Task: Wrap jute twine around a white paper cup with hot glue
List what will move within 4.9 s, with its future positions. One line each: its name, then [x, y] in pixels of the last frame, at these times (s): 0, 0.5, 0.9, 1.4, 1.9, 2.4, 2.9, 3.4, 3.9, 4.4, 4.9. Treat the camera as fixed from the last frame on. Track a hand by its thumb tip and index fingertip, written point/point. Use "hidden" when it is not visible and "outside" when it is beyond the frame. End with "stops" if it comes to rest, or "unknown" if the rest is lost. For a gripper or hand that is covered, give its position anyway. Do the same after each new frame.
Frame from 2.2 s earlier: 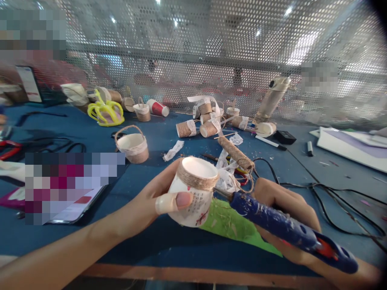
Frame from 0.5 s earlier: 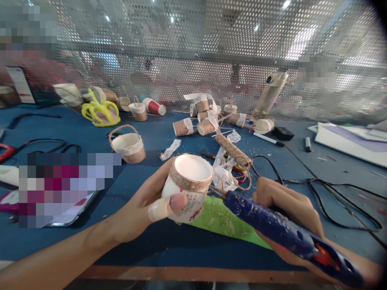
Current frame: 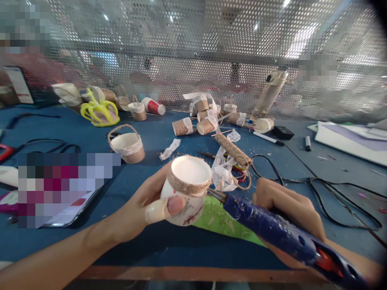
white paper cup with twine band: [186, 192] [187, 192] [188, 193] [185, 192] [201, 198] [202, 194] [202, 194] [203, 198] [203, 201] [206, 203] [207, 205]
blue hot glue gun: [281, 235] [281, 235] [281, 232] [282, 226] [275, 194] [270, 187] [283, 193] [278, 183] [270, 181] [267, 181] [265, 181]
loose strand of jute twine: [220, 219] [220, 219] [220, 219] [220, 219] [220, 219] [230, 212] [232, 211] [234, 207] [233, 207] stops
left hand: [177, 197]/[200, 167] [174, 197]/[198, 167] [173, 193]/[197, 171] [169, 186]/[199, 170] [190, 197]/[204, 174] [197, 193]/[207, 171] [208, 195]/[207, 167] [208, 195]/[207, 171] [204, 199]/[207, 173] [205, 204]/[209, 175] [205, 206]/[212, 177]
right hand: [255, 214]/[275, 224] [255, 215]/[276, 224] [253, 212]/[275, 223] [252, 212]/[274, 222] [237, 206]/[241, 181] [230, 209]/[241, 197] [236, 208]/[249, 202] [235, 197]/[250, 193] [232, 197]/[242, 197] [230, 198]/[237, 193] [228, 199]/[238, 195]

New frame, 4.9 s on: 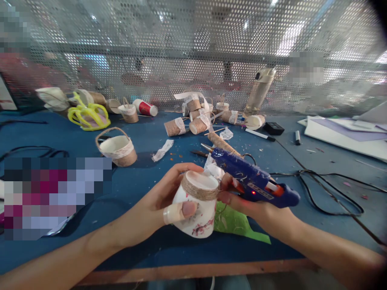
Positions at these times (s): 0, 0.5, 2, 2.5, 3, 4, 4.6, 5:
white paper cup with twine band: [196, 204] [196, 206] [183, 181] [177, 184] [178, 184] [176, 186] stops
blue hot glue gun: [252, 177] [251, 178] [254, 188] [260, 206] [263, 215] [263, 217] [265, 217] [261, 208]
loose strand of jute twine: [221, 207] [221, 208] [215, 210] [209, 214] stops
left hand: [194, 205]/[201, 176] [193, 203]/[204, 172] [185, 186]/[187, 157] [176, 195]/[182, 153] [182, 198]/[181, 155] [178, 199]/[181, 155] [176, 200]/[184, 155] [170, 201]/[183, 154]
right hand: [217, 196]/[227, 192] [218, 198]/[231, 193] [223, 205]/[233, 198] [232, 210]/[248, 212] [235, 215]/[252, 216] [236, 209]/[253, 215] [234, 208]/[252, 214] [237, 206]/[246, 207]

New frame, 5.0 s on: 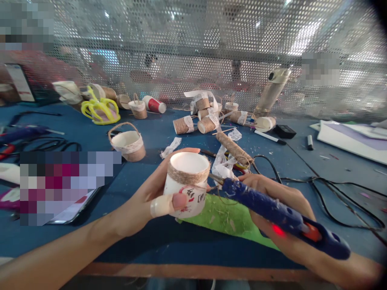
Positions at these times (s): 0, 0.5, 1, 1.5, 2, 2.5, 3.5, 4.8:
white paper cup with twine band: [186, 184] [201, 196] [201, 192] [203, 197] [205, 200] [207, 202] [208, 206] [204, 193]
blue hot glue gun: [275, 213] [275, 186] [277, 185] [276, 182] [271, 179] [267, 178] [263, 180] [264, 184]
loose strand of jute twine: [220, 215] [220, 215] [235, 206] [235, 202] [235, 203] [235, 206] [235, 210] [229, 206]
left hand: [184, 199]/[195, 152] [204, 205]/[210, 164] [206, 198]/[210, 164] [208, 202]/[213, 169] [207, 208]/[215, 172] [208, 211]/[217, 173] [208, 215]/[221, 178] [212, 200]/[215, 176]
right hand: [248, 209]/[258, 210] [236, 202]/[237, 174] [233, 199]/[242, 196] [235, 194]/[244, 192] [232, 192]/[238, 194] [230, 192]/[235, 192] [228, 198]/[239, 196] [230, 199]/[241, 195]

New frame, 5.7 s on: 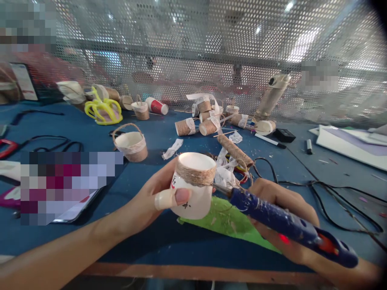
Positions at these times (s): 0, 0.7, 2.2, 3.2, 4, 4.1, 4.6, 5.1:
white paper cup with twine band: [193, 185] [195, 190] [193, 186] [200, 190] [207, 193] stops
blue hot glue gun: [283, 223] [286, 231] [284, 239] [295, 199] [274, 184] [272, 182] [269, 179] [269, 175]
loose strand of jute twine: [223, 216] [223, 216] [223, 216] [241, 187] [235, 199] [235, 199] [235, 203] [236, 203]
left hand: [189, 194]/[205, 168] [194, 198]/[208, 171] [189, 199]/[202, 166] [196, 194]/[210, 175] [207, 194]/[216, 176] stops
right hand: [255, 223]/[267, 226] [255, 220]/[275, 230] [256, 216]/[281, 228] [252, 194]/[259, 195] [235, 196]/[246, 193] [235, 196]/[250, 194] [232, 195]/[238, 193] [234, 191]/[238, 193]

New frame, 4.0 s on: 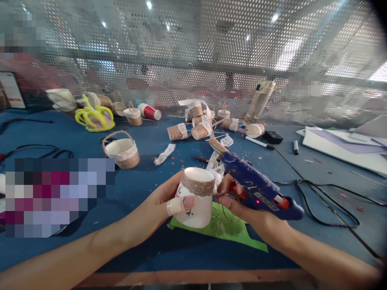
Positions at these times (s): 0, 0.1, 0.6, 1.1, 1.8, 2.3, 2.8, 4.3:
white paper cup with twine band: [195, 197] [195, 197] [193, 196] [194, 196] [197, 200] [198, 201] [197, 202] [178, 185]
blue hot glue gun: [256, 185] [254, 184] [252, 182] [252, 177] [249, 177] [248, 177] [246, 178] [257, 211]
loose strand of jute twine: [220, 201] [220, 201] [221, 206] [221, 206] [222, 208] [223, 210] [222, 211] [209, 214]
left hand: [193, 199]/[204, 180] [193, 198]/[204, 179] [193, 198]/[201, 180] [194, 199]/[202, 179] [198, 203]/[206, 180] [194, 204]/[205, 179] [197, 204]/[206, 181] [174, 186]/[189, 172]
right hand: [221, 199]/[232, 196] [221, 199]/[235, 196] [219, 198]/[224, 196] [220, 194]/[225, 196] [221, 193]/[227, 196] [218, 195]/[224, 199] [217, 196]/[226, 196] [231, 220]/[240, 216]

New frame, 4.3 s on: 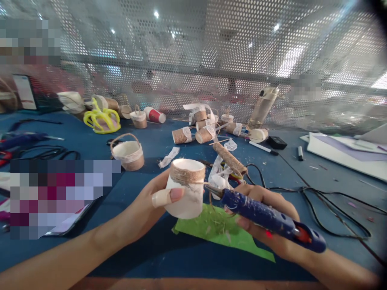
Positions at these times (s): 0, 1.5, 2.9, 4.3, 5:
white paper cup with twine band: [186, 188] [189, 194] [190, 191] [186, 194] [203, 189]
blue hot glue gun: [265, 217] [263, 214] [263, 232] [257, 216] [250, 175]
loose strand of jute twine: [213, 217] [213, 217] [213, 217] [213, 217] [227, 209]
left hand: [182, 189]/[196, 176] [187, 197]/[197, 178] [191, 201]/[195, 174] [187, 201]/[197, 181] [209, 194]/[214, 169]
right hand: [239, 226]/[248, 222] [247, 219]/[265, 217] [256, 220]/[268, 225] [247, 214]/[265, 217] [225, 191]/[227, 178]

